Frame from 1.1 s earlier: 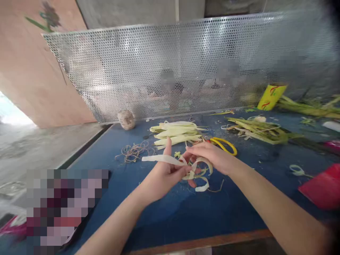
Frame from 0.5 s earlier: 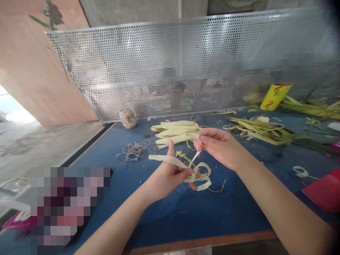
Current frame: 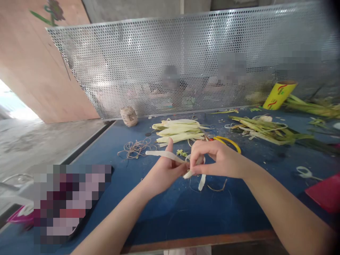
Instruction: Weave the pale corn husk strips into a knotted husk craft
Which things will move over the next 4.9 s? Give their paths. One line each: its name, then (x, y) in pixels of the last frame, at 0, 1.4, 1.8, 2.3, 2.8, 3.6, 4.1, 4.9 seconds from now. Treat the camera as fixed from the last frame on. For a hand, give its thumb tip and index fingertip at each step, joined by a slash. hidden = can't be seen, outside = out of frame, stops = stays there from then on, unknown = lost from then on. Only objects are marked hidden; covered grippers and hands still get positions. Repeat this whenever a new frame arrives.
knotted pale corn husk strips: (188, 166) (183, 160) (181, 160) (181, 160) (179, 158) (180, 155) (175, 156) (182, 155)
left hand: (191, 166)/(168, 140) (186, 160)/(163, 139) unknown
right hand: (193, 173)/(194, 172) (189, 164)/(191, 171) (187, 159)/(187, 166) (184, 165)/(187, 170) (183, 168)/(186, 172) (186, 172)/(178, 174) (191, 184)/(183, 188) (196, 142)/(194, 155)

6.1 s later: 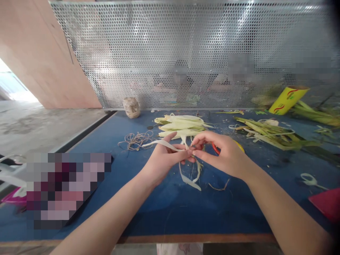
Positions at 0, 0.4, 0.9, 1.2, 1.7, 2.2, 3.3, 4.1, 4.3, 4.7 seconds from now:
knotted pale corn husk strips: (188, 150) (188, 148) (187, 147) (186, 147) (186, 144) (188, 147) (196, 147) (200, 141) (201, 140) (197, 147)
left hand: (196, 151)/(178, 131) (195, 152)/(174, 127) (193, 150)/(172, 124) (192, 149)/(171, 124) (191, 148)/(171, 126) (191, 150)/(168, 122) (198, 158)/(173, 120) (185, 138)/(167, 120) (183, 136)/(169, 124) (196, 155)/(179, 130)
right hand: (195, 152)/(192, 148) (195, 153)/(193, 151) (192, 150)/(190, 152) (194, 148)/(191, 153) (204, 142)/(202, 145) (192, 150)/(190, 137) (195, 147)/(193, 150) (200, 142)/(198, 145) (200, 141)/(196, 144) (194, 151)/(194, 150)

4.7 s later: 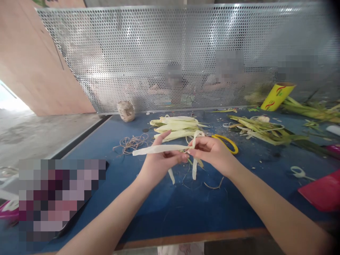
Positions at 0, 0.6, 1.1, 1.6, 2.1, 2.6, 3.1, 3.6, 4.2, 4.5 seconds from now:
knotted pale corn husk strips: (190, 149) (188, 151) (188, 151) (189, 155) (188, 159) (186, 158) (186, 160) (187, 157) (187, 157) (185, 153)
left hand: (189, 156)/(172, 132) (193, 156)/(181, 137) (191, 152)/(181, 134) (195, 158)/(185, 136) (195, 155)/(187, 139) (194, 155)/(185, 140) (193, 166)/(187, 139) (192, 162)/(192, 156) (190, 156)/(178, 132) (178, 141)/(175, 131)
right hand: (187, 152)/(187, 151) (188, 150)/(182, 154) (189, 147)/(183, 146) (191, 149)/(190, 150) (190, 145)/(183, 151) (189, 168)/(183, 158) (192, 172)/(182, 160) (192, 163)/(183, 159) (191, 165)/(199, 171) (187, 161)/(179, 155)

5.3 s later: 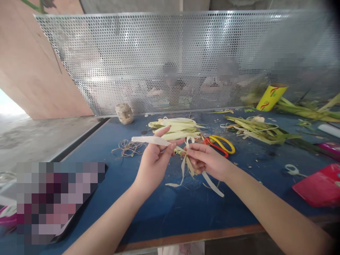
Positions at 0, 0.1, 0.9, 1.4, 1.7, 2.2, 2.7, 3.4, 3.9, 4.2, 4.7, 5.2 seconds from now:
left hand: (177, 143)/(178, 135) (178, 144)/(175, 131) (175, 141)/(172, 128) (187, 155)/(175, 135) (191, 156)/(176, 135) (190, 158)/(178, 135) (190, 160)/(174, 136) (188, 164)/(182, 151) (192, 162)/(183, 142) (177, 144)/(182, 141) (177, 144)/(181, 141) (189, 157)/(181, 141)
right hand: (185, 150)/(185, 159) (186, 148)/(186, 158) (189, 146)/(186, 154) (188, 148)/(184, 149) (186, 153)/(183, 154) (188, 151)/(186, 152) (186, 150)/(183, 151) (186, 149)/(186, 153) (185, 152)/(187, 155) (184, 158)/(185, 160) (184, 159)/(188, 164) (187, 150)/(181, 155)

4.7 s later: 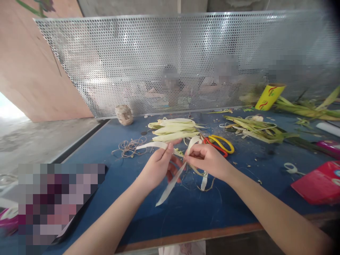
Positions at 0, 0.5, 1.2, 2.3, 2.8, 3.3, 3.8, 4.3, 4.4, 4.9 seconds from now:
knotted pale corn husk strips: (185, 158) (187, 155) (185, 160) (178, 151) (180, 153) (182, 155) (181, 155) (183, 155) (183, 155) (184, 152)
left hand: (176, 144)/(181, 141) (188, 157)/(180, 141) (192, 163)/(190, 152) (179, 147)/(171, 134) (174, 146)/(173, 137) (177, 147)/(165, 131) (182, 150)/(173, 130) (182, 150)/(170, 130) stops
right hand: (183, 159)/(187, 164) (186, 150)/(180, 155) (187, 149)/(184, 159) (188, 161)/(181, 162) (190, 147)/(190, 151) (186, 164)/(184, 154) (181, 161)/(181, 163) (183, 155)/(185, 159) (183, 156)/(185, 160) (187, 147)/(182, 153)

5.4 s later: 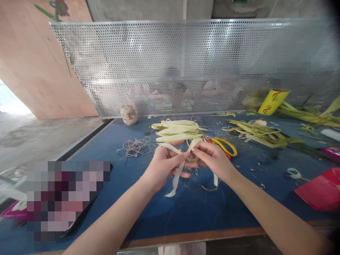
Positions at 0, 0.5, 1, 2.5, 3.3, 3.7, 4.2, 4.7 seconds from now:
knotted pale corn husk strips: (188, 153) (185, 153) (186, 152) (182, 149) (180, 148) (179, 146) stops
short piece of brown twine: (210, 190) (210, 190) (210, 190) (210, 190) (211, 209) (213, 207) (203, 144) hidden
left hand: (191, 155)/(185, 143) (188, 153)/(181, 141) (187, 153)/(175, 136) (182, 151)/(171, 134) (180, 149)/(171, 134) (179, 148)/(170, 133) (177, 146)/(168, 132) (179, 150)/(175, 139)
right hand: (192, 151)/(189, 157) (179, 171)/(180, 167) (195, 154)/(192, 153) (187, 163)/(189, 180) (222, 209)/(210, 204) (226, 208)/(215, 212) (209, 161)/(208, 159) unknown

